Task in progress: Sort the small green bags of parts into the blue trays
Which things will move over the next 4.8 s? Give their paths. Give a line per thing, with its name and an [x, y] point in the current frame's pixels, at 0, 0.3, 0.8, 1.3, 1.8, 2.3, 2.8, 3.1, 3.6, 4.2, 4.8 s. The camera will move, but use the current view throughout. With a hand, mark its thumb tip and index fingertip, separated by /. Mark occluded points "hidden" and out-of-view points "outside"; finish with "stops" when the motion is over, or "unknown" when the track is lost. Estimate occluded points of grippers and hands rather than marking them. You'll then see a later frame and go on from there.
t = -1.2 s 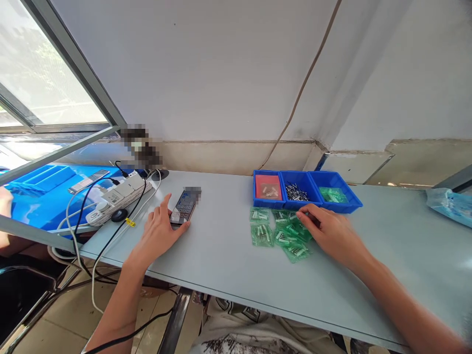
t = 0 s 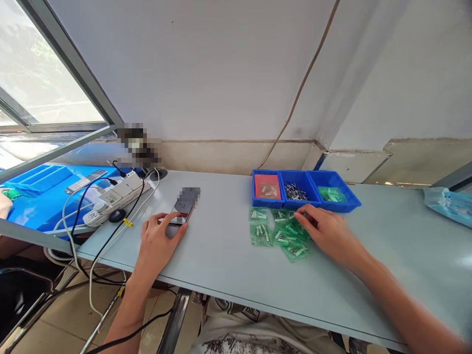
left hand: [183, 224]/[180, 215] [183, 224]/[181, 215] [183, 224]/[181, 215] [188, 216]/[175, 212] [185, 221]/[180, 202] [185, 222]/[182, 199] [184, 222]/[181, 199] [183, 221]/[181, 200] [183, 221]/[180, 200] [184, 223]/[181, 202] [184, 223]/[177, 204]

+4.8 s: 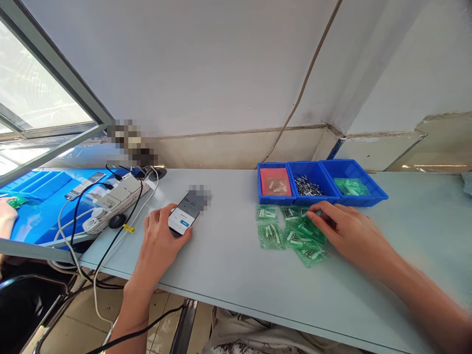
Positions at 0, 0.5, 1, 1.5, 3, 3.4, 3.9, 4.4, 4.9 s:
left hand: [186, 226]/[177, 206] [186, 226]/[179, 206] [187, 225]/[180, 206] [189, 227]/[178, 208] [193, 236]/[183, 222] [192, 236]/[180, 221] [193, 236]/[184, 224] [193, 237]/[188, 227] [193, 236]/[185, 222]

